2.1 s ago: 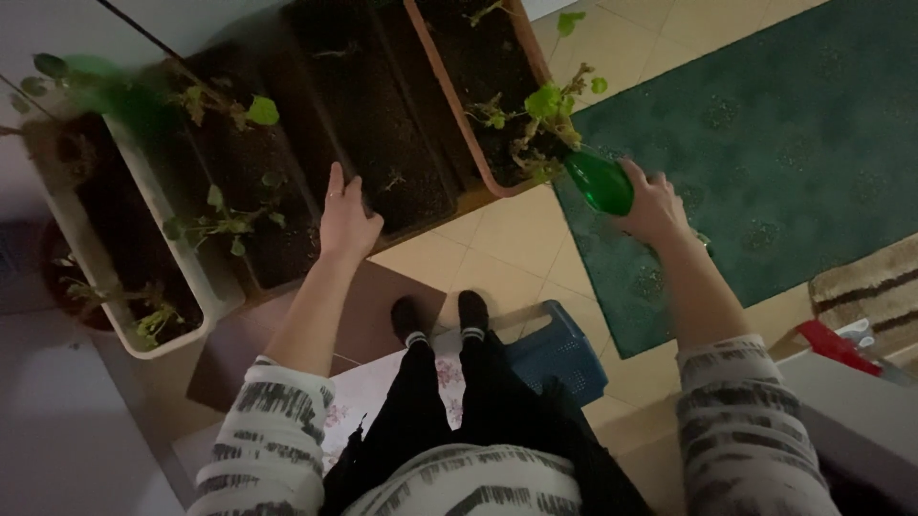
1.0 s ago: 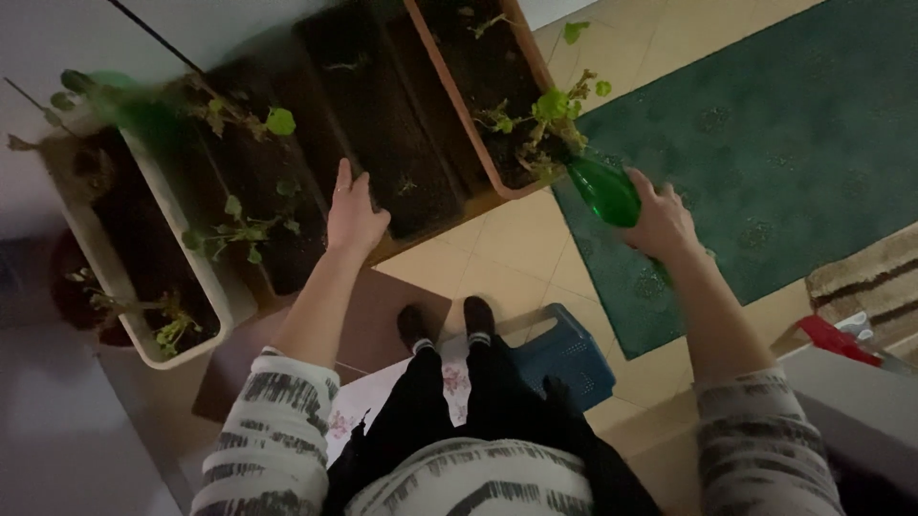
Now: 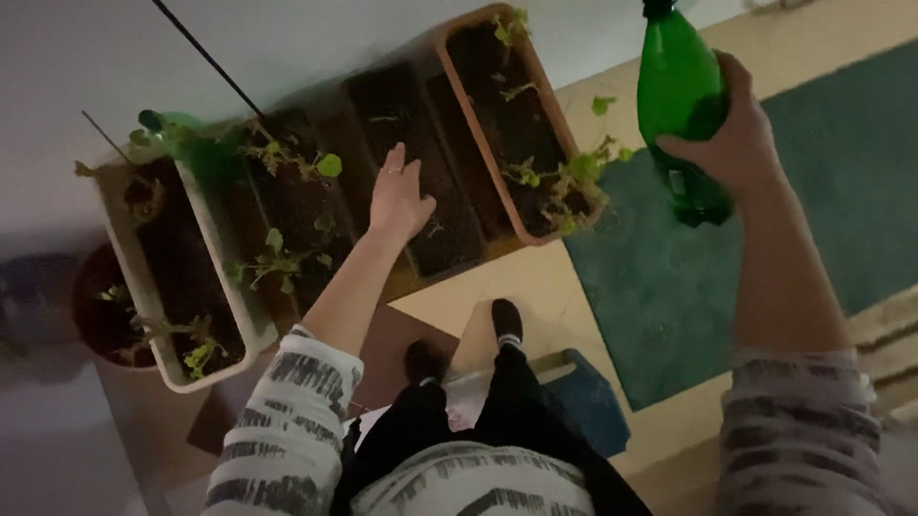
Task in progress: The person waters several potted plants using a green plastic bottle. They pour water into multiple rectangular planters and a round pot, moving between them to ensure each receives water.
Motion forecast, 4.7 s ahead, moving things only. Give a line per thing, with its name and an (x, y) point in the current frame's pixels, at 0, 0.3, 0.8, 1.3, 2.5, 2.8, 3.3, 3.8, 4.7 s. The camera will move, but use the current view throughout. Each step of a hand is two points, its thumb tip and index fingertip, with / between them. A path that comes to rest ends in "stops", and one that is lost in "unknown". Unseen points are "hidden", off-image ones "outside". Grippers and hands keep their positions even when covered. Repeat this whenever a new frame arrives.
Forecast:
green plastic bottle: (686, 118) (660, 85) (613, 102) (605, 105) (584, 83) (573, 61) outside (338, 129) outside
left hand: (426, 197)/(414, 161) (445, 195)/(430, 163) (457, 187)/(438, 168) (455, 185)/(435, 166) (448, 189)/(427, 170) (447, 190)/(423, 169) (503, 153)/(469, 104) (404, 247)/(279, 177) outside
right hand: (663, 138)/(718, 52) (645, 104)/(665, 29) (601, 120)/(607, 63) (597, 125)/(597, 73) (572, 105)/(564, 50) (565, 81)/(564, 16) outside (327, 225)/(347, 100) outside

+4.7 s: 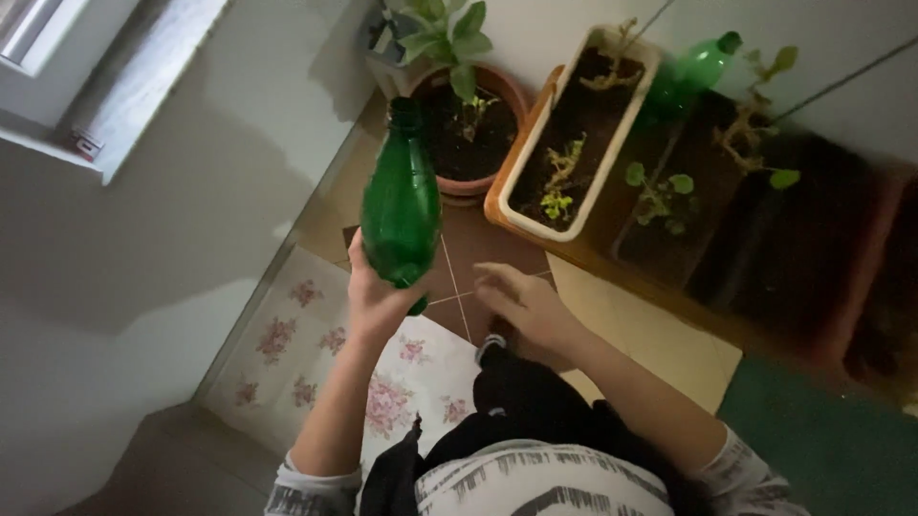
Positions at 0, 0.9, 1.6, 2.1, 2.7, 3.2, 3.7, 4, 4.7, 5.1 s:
green plastic bottle: (402, 215) (370, 158) (383, 161) (412, 188) (433, 214) (461, 238) (483, 234) (482, 228) (484, 230) (486, 223)
left hand: (436, 272)/(372, 217) (380, 211)/(342, 158) (364, 198)/(364, 148) (397, 223)/(390, 182) (413, 249)/(413, 210) (428, 268)/(434, 242) (427, 248)/(431, 233) (428, 242)/(431, 226) stops
right hand: (478, 298)/(474, 264) (388, 208)/(391, 198) (345, 191)/(398, 174) (368, 203)/(431, 191) (394, 217)/(452, 217) (438, 234)/(487, 239) (464, 234)/(508, 233) (467, 225)/(509, 225) (470, 224)/(510, 227) (471, 214)/(513, 219)

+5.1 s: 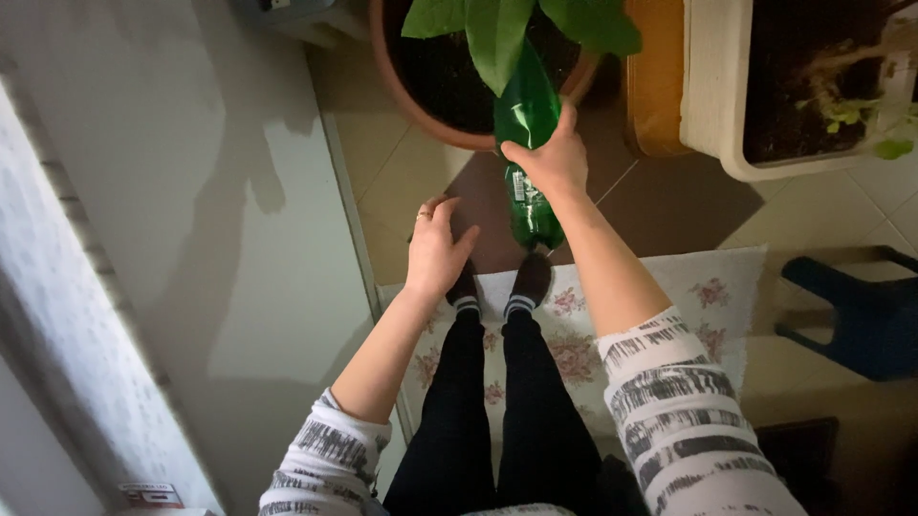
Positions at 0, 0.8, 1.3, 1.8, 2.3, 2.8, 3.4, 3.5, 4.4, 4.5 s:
green plastic bottle: (529, 140) (525, 121) (490, 118) (482, 154) (535, 156) (534, 133) (500, 149) (503, 152) (564, 150) (568, 147)
left hand: (477, 232)/(456, 202) (473, 235)/(455, 205) (458, 241)/(440, 212) (463, 243)/(447, 215) (480, 245)/(465, 217) (472, 243)/(455, 215) (472, 246)/(456, 217) stops
right hand: (501, 146)/(563, 100) (500, 114)/(561, 66) (465, 115)/(501, 85) (463, 162)/(506, 111) (511, 160)/(561, 116) (509, 128)/(562, 82) (482, 159)/(526, 106) (483, 163)/(527, 110) (543, 147)/(595, 108) (547, 144)/(600, 105)

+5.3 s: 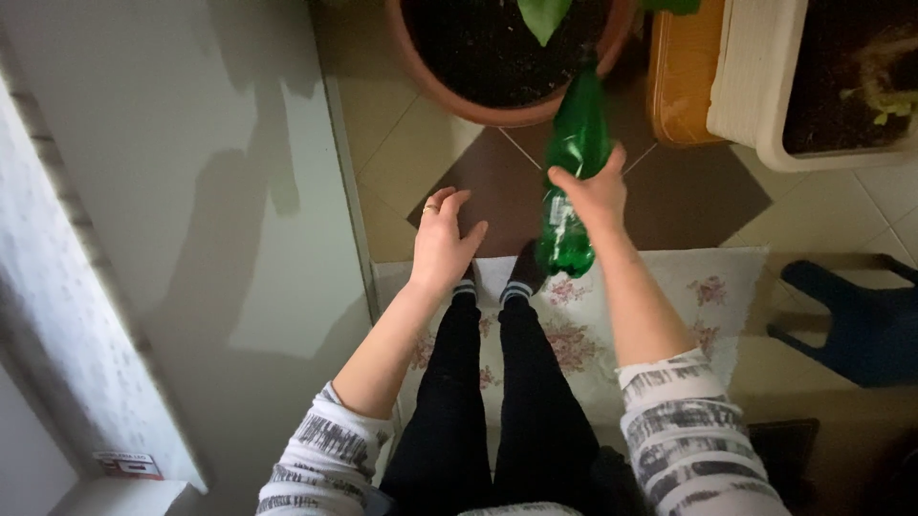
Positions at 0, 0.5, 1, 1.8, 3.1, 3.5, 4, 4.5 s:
green plastic bottle: (575, 172) (516, 197) (491, 132) (527, 169) (660, 258) outside outside outside
left hand: (483, 227)/(465, 195) (477, 228)/(459, 196) (465, 219)/(447, 187) (481, 219)/(461, 187) (687, 313)/(631, 196) (784, 396)/(857, 295) (759, 280)/(746, 218) (713, 143)/(698, 132)
right hand: (547, 166)/(609, 144) (490, 202)/(538, 165) (466, 137)/(521, 89) (499, 169)/(561, 131) (657, 333)/(745, 262) outside outside outside

